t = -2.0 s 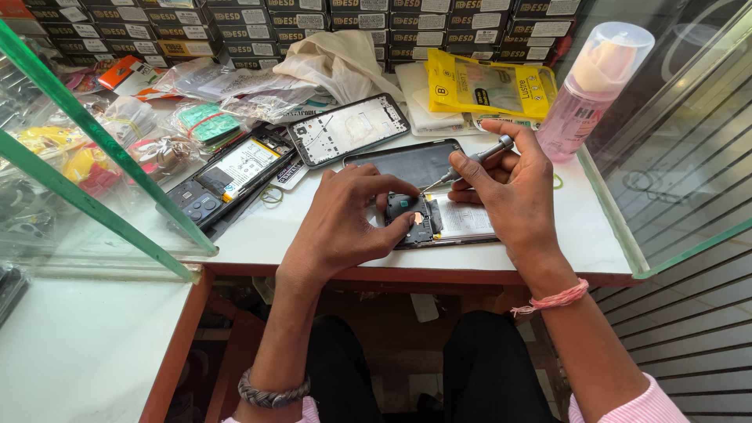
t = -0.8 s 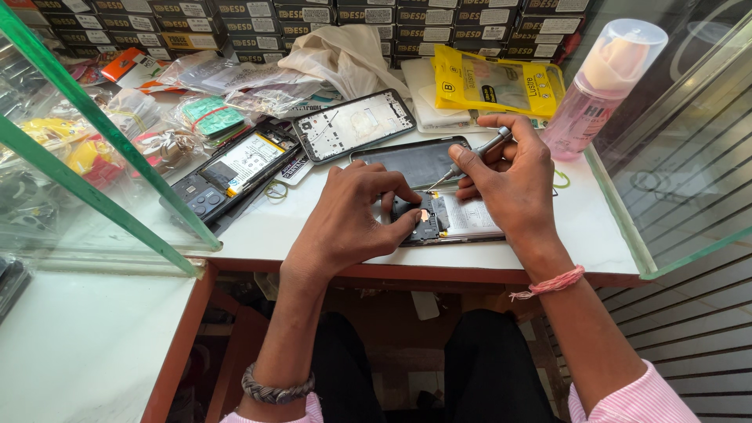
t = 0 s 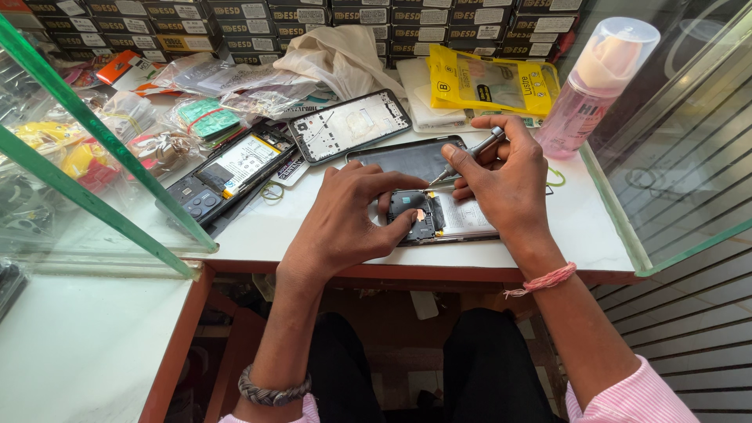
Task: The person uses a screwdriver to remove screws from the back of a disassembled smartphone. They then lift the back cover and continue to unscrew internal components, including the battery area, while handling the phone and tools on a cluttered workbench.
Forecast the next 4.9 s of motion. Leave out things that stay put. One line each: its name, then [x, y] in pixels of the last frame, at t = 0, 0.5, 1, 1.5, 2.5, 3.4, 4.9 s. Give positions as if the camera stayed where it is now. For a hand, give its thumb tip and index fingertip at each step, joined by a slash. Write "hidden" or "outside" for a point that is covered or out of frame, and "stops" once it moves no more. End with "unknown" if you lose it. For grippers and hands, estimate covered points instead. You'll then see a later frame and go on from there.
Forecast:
grey precision screwdriver: [465, 157] [468, 156] [464, 153] [463, 154] [435, 156] [437, 156] [441, 153]
left hand: [410, 216]/[423, 189] [414, 217]/[420, 194] [413, 219]/[417, 198] [414, 219]/[419, 195] [408, 219]/[406, 196] [414, 211]/[401, 179] [395, 212]/[385, 196]
right hand: [447, 150]/[471, 126] [453, 145]/[482, 119] [455, 151]/[485, 89] [452, 154]/[481, 96] [434, 159]/[425, 97] [445, 157]/[436, 89] [432, 154]/[431, 101]

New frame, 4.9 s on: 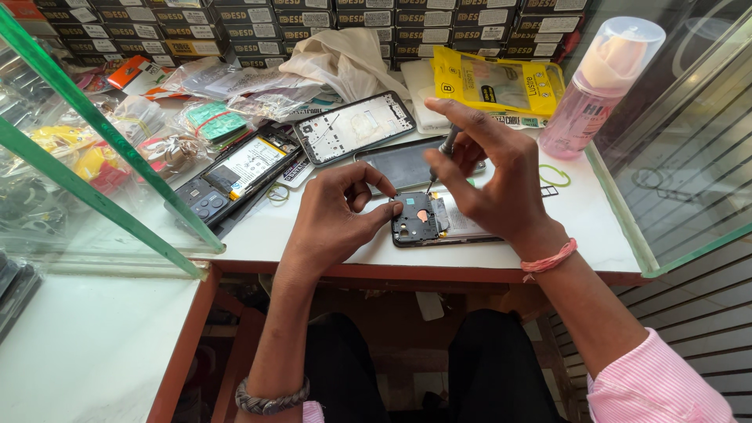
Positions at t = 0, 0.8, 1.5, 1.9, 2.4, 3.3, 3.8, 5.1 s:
grey precision screwdriver: [444, 154] [443, 155] [444, 152] [443, 153] [439, 152] [551, 108] [524, 122] [471, 166]
left hand: [399, 212]/[389, 197] [400, 213]/[390, 198] [400, 212]/[391, 199] [398, 212]/[393, 200] [402, 212]/[397, 198] [424, 245]/[401, 207] [426, 243]/[400, 207] [425, 238]/[413, 222]
right hand: [435, 155]/[433, 102] [425, 157]/[428, 103] [437, 163]/[432, 101] [429, 165]/[429, 109] [430, 170]/[422, 98] [539, 114]/[580, 45] [518, 137]/[532, 82] [473, 166]/[483, 118]

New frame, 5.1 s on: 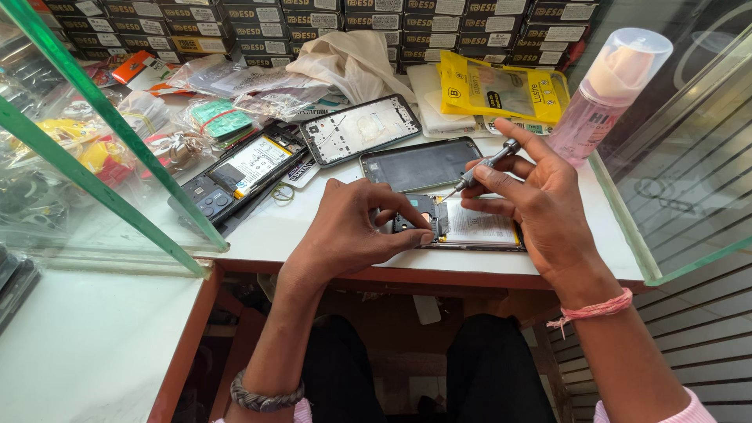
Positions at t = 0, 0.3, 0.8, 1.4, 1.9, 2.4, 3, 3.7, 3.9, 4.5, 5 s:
grey precision screwdriver: [479, 170] [474, 182] [463, 199] [462, 200] [461, 199] [460, 200] [462, 198] [461, 197] [457, 196] [443, 211] [446, 208]
left hand: [432, 241]/[420, 225] [420, 220]/[414, 211] [419, 226]/[412, 216] [421, 225]/[413, 217] [421, 226]/[413, 217] [419, 226]/[411, 218] [420, 226]/[410, 218] [423, 242]/[420, 227] [425, 243]/[419, 228] [414, 237]/[419, 228] [412, 236]/[415, 228]
right hand: [483, 171]/[493, 124] [474, 182]/[486, 124] [462, 199]/[467, 142] [460, 200]/[466, 145] [457, 199]/[466, 144] [459, 199]/[465, 146] [461, 200]/[466, 147] [453, 205]/[468, 134] [441, 212]/[455, 131] [431, 224]/[426, 159] [423, 216]/[421, 158]

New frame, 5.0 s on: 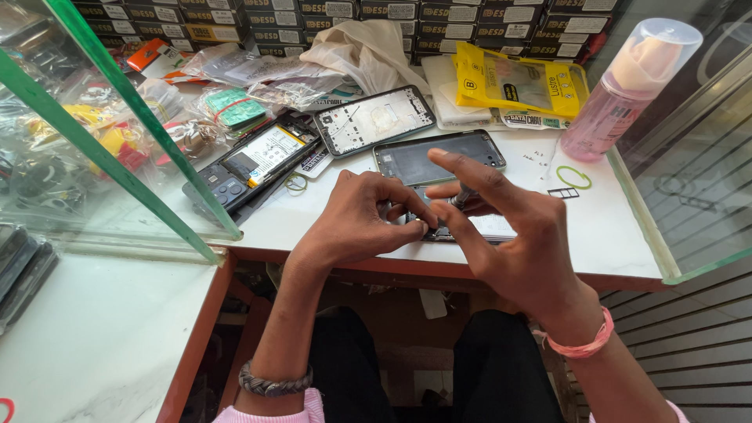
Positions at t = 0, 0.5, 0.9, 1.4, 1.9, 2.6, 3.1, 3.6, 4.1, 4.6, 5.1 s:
left hand: [422, 228]/[425, 220] [420, 219]/[419, 208] [398, 195]/[392, 191] [418, 348]/[414, 351] [414, 380]/[411, 381] [409, 291]/[402, 287] [421, 204]/[418, 195] [429, 221]/[417, 209] stops
right hand: [435, 207]/[434, 148] [439, 210]/[437, 148] [440, 200]/[460, 138] [456, 213]/[457, 138] [455, 208]/[459, 131] [435, 208]/[449, 139] [439, 205]/[453, 145] [434, 207]/[456, 146] [451, 205]/[455, 143] [439, 209]/[455, 139] [442, 205]/[463, 144]

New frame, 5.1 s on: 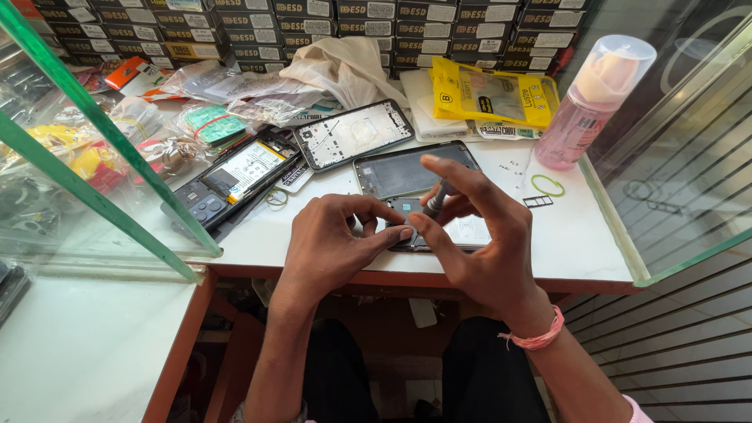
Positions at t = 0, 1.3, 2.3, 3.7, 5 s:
grey precision screwdriver: [432, 207] [424, 212] [425, 211] [437, 183] [443, 176]
left hand: [408, 233]/[397, 222] [407, 235]/[398, 223] [407, 234]/[396, 224] [392, 245]/[390, 199] [391, 259]/[395, 254]
right hand: [415, 218]/[431, 158] [426, 219]/[427, 173] [417, 224]/[426, 168] [423, 188]/[448, 128] [441, 168]/[464, 127]

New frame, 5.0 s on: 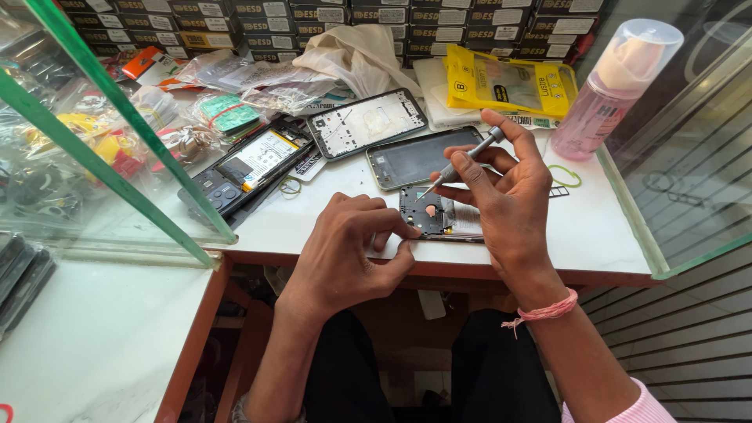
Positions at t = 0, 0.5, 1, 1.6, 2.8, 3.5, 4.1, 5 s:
grey precision screwdriver: [459, 165] [457, 167] [458, 168] [469, 169] [465, 175] [469, 176] [468, 174] [479, 169]
dark phone back cover: [427, 157] [427, 157] [429, 150] [447, 162] [435, 156] stops
left hand: [405, 247]/[409, 243] [413, 234]/[412, 228] [412, 223]/[405, 225] [417, 229]/[428, 175] [415, 237]/[401, 185] [418, 240]/[420, 189] [427, 231]/[418, 188] [439, 234]/[428, 204]
right hand: [458, 156]/[482, 115] [455, 158]/[478, 115] [465, 155]/[482, 119] [481, 149]/[486, 125] [472, 158]/[467, 132] [476, 157]/[474, 130] [476, 155]/[474, 127] [469, 160]/[497, 114]

